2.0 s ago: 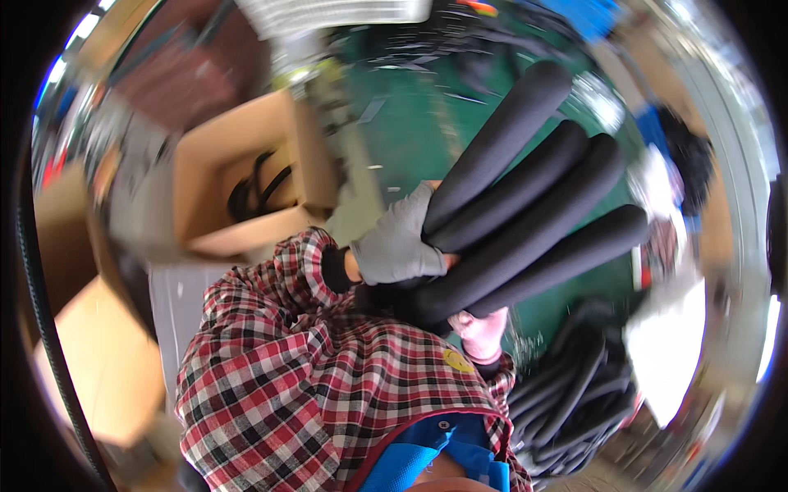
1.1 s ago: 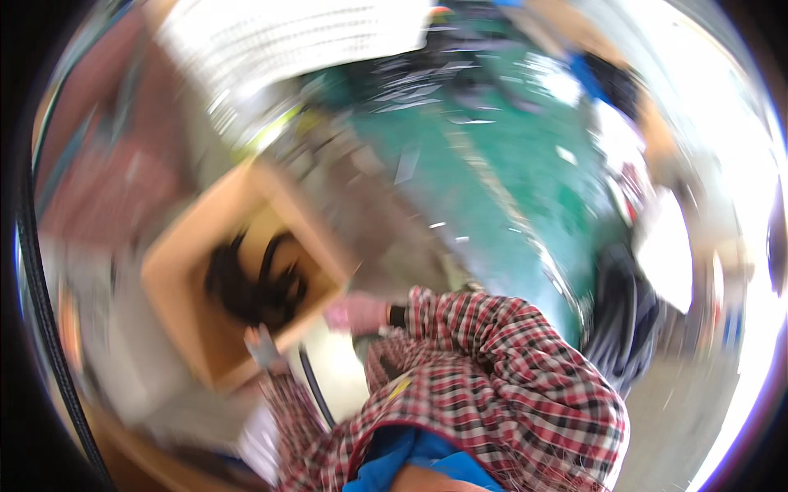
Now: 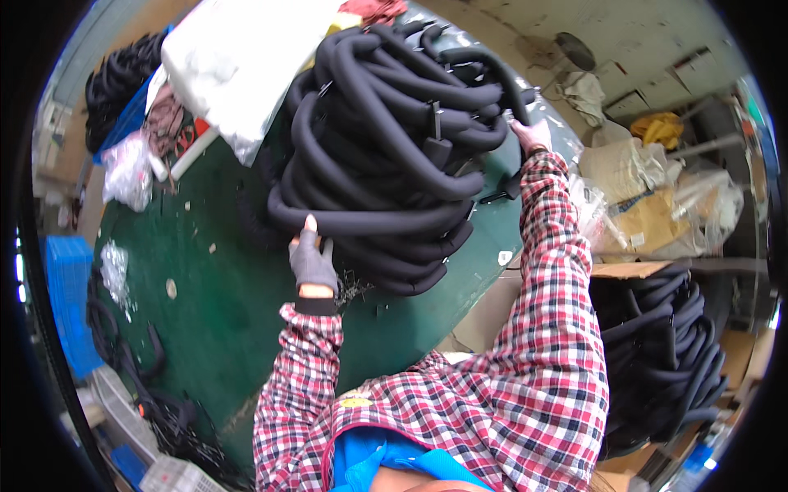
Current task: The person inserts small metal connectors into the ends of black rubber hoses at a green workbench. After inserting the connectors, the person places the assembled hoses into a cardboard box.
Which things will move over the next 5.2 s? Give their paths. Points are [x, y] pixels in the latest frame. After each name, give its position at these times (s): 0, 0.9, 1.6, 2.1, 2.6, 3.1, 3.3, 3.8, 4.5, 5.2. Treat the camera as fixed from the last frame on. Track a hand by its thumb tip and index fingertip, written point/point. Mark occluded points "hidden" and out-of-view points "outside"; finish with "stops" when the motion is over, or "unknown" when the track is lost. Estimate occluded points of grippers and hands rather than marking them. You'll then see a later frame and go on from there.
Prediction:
bundle of black foam hoses: [376, 172] [366, 176] [357, 170] [286, 184] [304, 389] [337, 405] [337, 405] hidden hidden hidden
bundle of black foam hoses: hidden hidden hidden hidden hidden hidden [298, 91] [298, 91] [298, 91] [292, 264]
left hand: [310, 211]/[306, 215] [339, 211]/[347, 196] [322, 211]/[330, 191] [259, 371]/[213, 344] [302, 485]/[304, 482] [324, 429]/[319, 426] [282, 365]/[277, 357] [289, 243]/[283, 238] [299, 287]/[301, 275] [300, 294]/[297, 284]
right hand: [511, 123]/[528, 128] [414, 199]/[411, 157] [363, 233]/[364, 133] [330, 391]/[267, 303] [291, 487]/[285, 477] [311, 430]/[310, 422] [298, 297]/[296, 289] [319, 201]/[323, 177] [307, 275]/[309, 259] [314, 269]/[313, 252]

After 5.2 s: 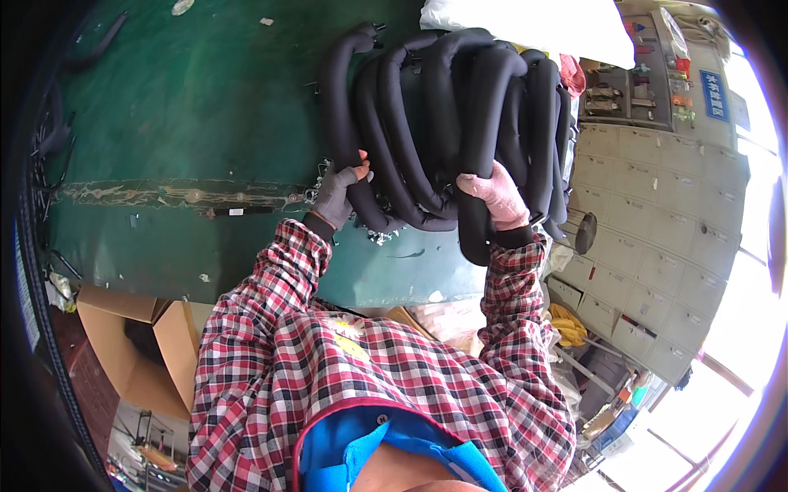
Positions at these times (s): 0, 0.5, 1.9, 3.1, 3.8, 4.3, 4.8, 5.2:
bundle of black foam hoses: [419, 135] [431, 141] [161, 183] [161, 183] [161, 183] [161, 183] [161, 183] hidden
bundle of black foam hoses: hidden hidden hidden [607, 126] [551, 63] [621, 63] outside outside
left hand: [359, 167]/[360, 152] [410, 159]/[424, 149] [198, 203]/[190, 204] [613, 112]/[608, 123] [531, 57]/[534, 69] [598, 64]/[588, 54] outside [197, 63]/[186, 83]
right hand: [454, 175]/[453, 156] [464, 179]/[460, 155] [279, 160]/[279, 156] [626, 122]/[614, 126] [556, 68]/[544, 64] [614, 91]/[609, 72] [459, 35]/outside [319, 28]/[320, 7]

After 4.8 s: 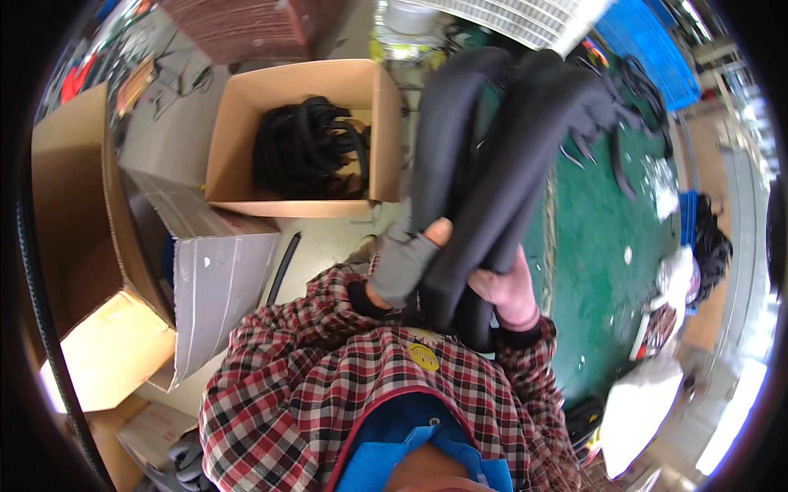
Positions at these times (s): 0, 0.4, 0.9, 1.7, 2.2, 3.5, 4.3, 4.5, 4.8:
bundle of black foam hoses: [486, 184] [362, 134] hidden hidden hidden hidden hidden hidden hidden
bundle of black foam hoses: [609, 325] [609, 325] [609, 325] outside [508, 491] [570, 262] hidden hidden hidden
left hand: [452, 223]/[445, 188] [280, 144]/[263, 150] [514, 370]/[517, 367] outside/[508, 491] [519, 489]/[510, 486] [421, 198]/[398, 200] [580, 420]/[577, 416] [568, 453]/[569, 438] [566, 448]/[562, 444]
right hand: [473, 272]/[484, 222] [381, 197]/[391, 174] [506, 474]/[508, 470] outside outside [582, 288]/[567, 277] [560, 490]/outside [553, 488]/outside [559, 471]/[549, 475]

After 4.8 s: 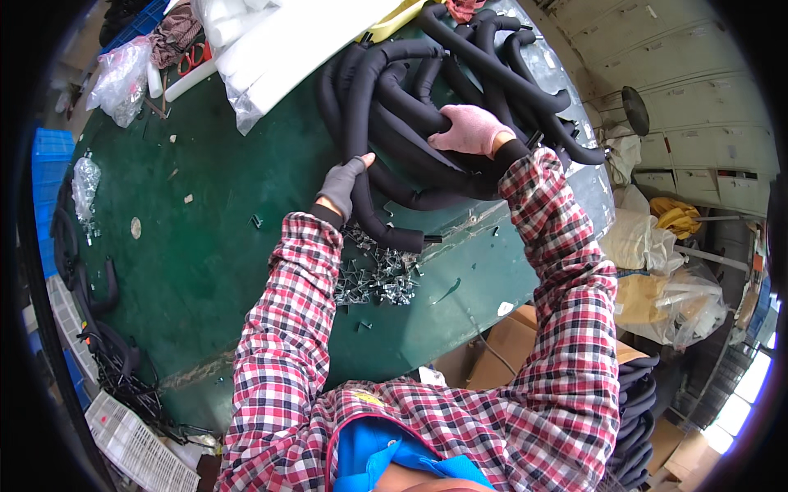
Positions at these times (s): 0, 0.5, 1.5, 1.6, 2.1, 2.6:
bundle of black foam hoses: [388, 138] [373, 181] [249, 455] [256, 462] [256, 462] hidden
left hand: [369, 159]/[366, 163] [332, 203]/[349, 192] outside outside [240, 422]/[235, 410] [303, 349]/[300, 300]
right hand: [434, 144]/[448, 130] [385, 216]/[380, 185] outside outside [285, 420]/[282, 403] [602, 89]/[629, 64]

